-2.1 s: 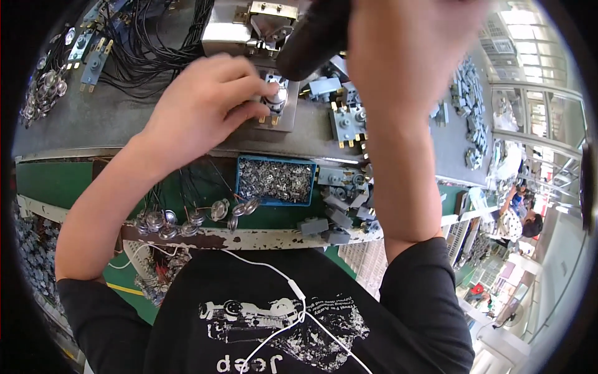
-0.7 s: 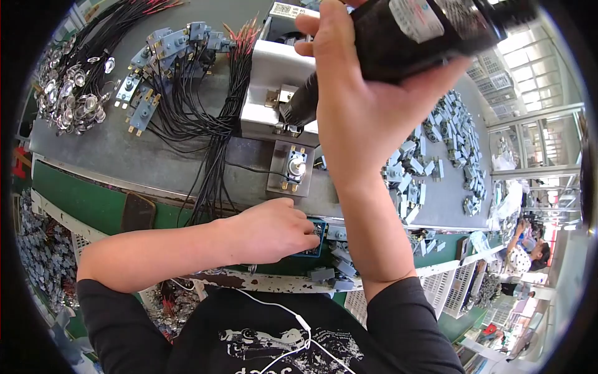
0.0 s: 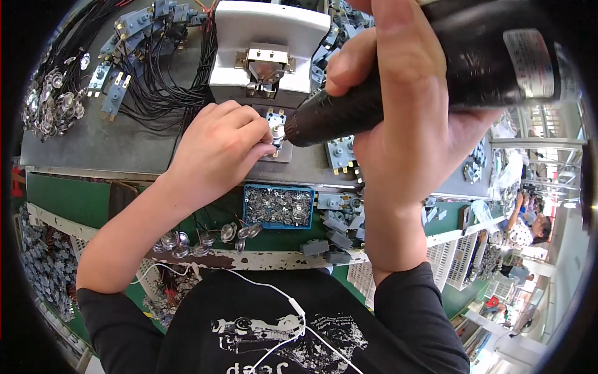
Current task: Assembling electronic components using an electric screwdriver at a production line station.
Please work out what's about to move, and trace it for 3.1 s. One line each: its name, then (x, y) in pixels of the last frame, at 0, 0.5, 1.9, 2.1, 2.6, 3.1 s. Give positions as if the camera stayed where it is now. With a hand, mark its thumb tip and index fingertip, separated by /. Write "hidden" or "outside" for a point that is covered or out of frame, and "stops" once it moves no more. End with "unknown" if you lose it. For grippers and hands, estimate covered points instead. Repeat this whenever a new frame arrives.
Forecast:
black electric screwdriver: (439, 79) (427, 75) (389, 61) (385, 57) (430, 65) (393, 13)
gray thermostat with metal capsule and wire: (276, 131) (275, 132) (274, 137) (274, 139) (272, 145) (262, 141)
left hand: (268, 148)/(259, 141) (271, 150)/(261, 141) (268, 150)/(269, 119) (267, 153)/(270, 121) (261, 165)/(272, 139) (259, 163)/(269, 131)
right hand: (343, 44)/(421, 1) (341, 47)/outside (255, 58)/(267, 31) (258, 65)/(275, 32) (408, 27)/(449, 6) (414, 235)/(511, 210)

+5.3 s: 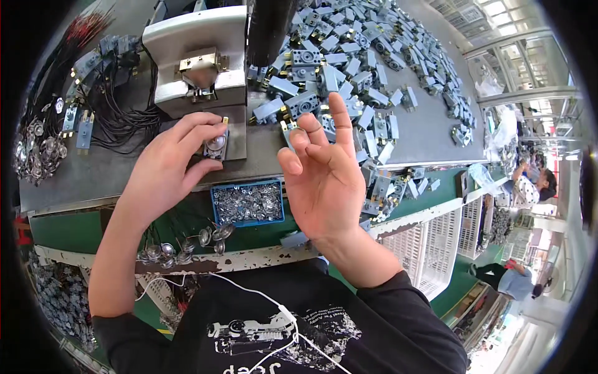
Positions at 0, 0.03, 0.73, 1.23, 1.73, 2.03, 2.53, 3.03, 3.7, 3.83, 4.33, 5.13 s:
gray thermostat with metal capsule and wire: (217, 143) (217, 143) (74, 124) (83, 139) (75, 156) stops
gray thermostat housing: hidden hidden hidden (338, 69) (251, 140) (238, 141) (223, 130) (218, 130) stops
round metal capsule with black wire: hidden hidden hidden hidden hidden hidden (257, 237) (216, 232) (235, 190) (240, 180) (261, 142) (238, 142)
left hand: (213, 166)/(219, 129) (212, 167)/(220, 130) (71, 141)/(64, 120) (89, 156)/(77, 143) (163, 210)/(161, 201) (177, 218)/(174, 216) (174, 217)/(176, 209) (187, 210)/(190, 207) (185, 204)/(195, 196) (184, 207)/(195, 201) (189, 169)/(200, 151) (190, 158)/(189, 148)
right hand: (315, 146)/(330, 95) (316, 144)/(330, 94) (326, 80)/(333, 52) (340, 81)/(346, 51) (257, 167)/(255, 105) (244, 169)/(239, 111) (231, 151)/(229, 106) (235, 243)/(223, 221) (243, 231)/(208, 196) (251, 236)/(209, 206) (258, 156)/(239, 115) (241, 135)/(223, 123)

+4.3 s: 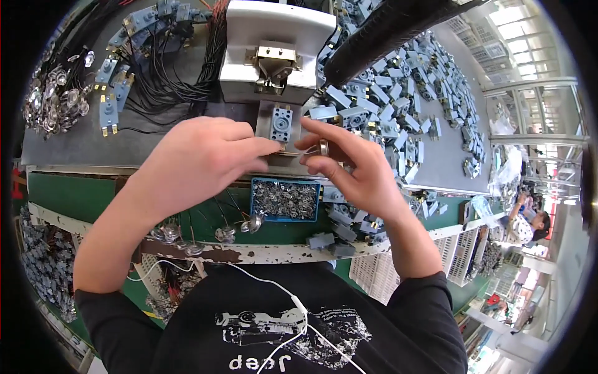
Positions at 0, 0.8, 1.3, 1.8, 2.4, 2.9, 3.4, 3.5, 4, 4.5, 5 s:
black electric screwdriver: (392, 26) (392, 26) (392, 26) (392, 26) (392, 26) (392, 26) (392, 26) (392, 26) (380, 37) (411, 39) outside
round metal capsule with black wire: (322, 148) (304, 144) (305, 152) (301, 182) (285, 177) (278, 188) (276, 184) (285, 163) (284, 129) stops
left hand: (244, 159)/(261, 144) (259, 149)/(258, 138) (270, 170)/(259, 163) (264, 179)/(264, 172) (252, 189)/(267, 190) (260, 201)/(265, 184) (258, 198)/(271, 176) (260, 184)/(276, 162) (267, 146)/(271, 131) (269, 144)/(268, 129) (275, 146)/(272, 130)
right hand: (314, 160)/(306, 118) (308, 138)/(283, 121) (308, 149)/(295, 142) (299, 194)/(287, 164) (290, 179)/(279, 167) (285, 193)/(278, 185) (308, 159)/(303, 150) (331, 135)/(328, 126) outside outside outside

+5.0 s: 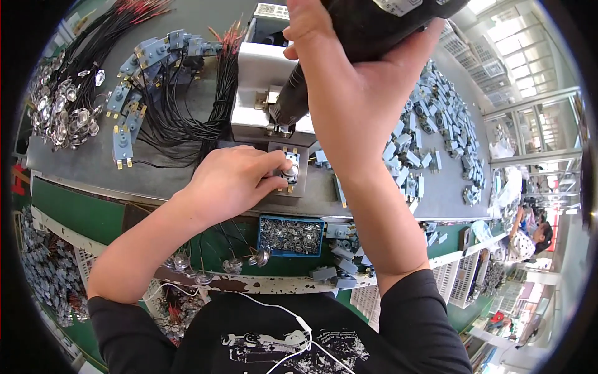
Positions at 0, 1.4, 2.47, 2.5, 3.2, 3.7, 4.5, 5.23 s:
black electric screwdriver: (360, 33) (359, 72) (347, 110) (339, 111) (409, 59) (357, 47) (430, 130) (388, 101)
left hand: (282, 183)/(280, 168) (281, 184)/(279, 169) (285, 209)/(290, 199) (283, 221)/(289, 214) (293, 243)/(297, 238) (294, 243)/(302, 239) (286, 184)/(283, 168) (285, 183)/(286, 155)
right hand: (283, 16)/outside (291, 72)/(372, 33) (386, 71)/(431, 55) (381, 66)/(424, 52) (360, 14)/(438, 19) (290, 15)/outside (392, 112)/(386, 90) (321, 91)/(333, 82)

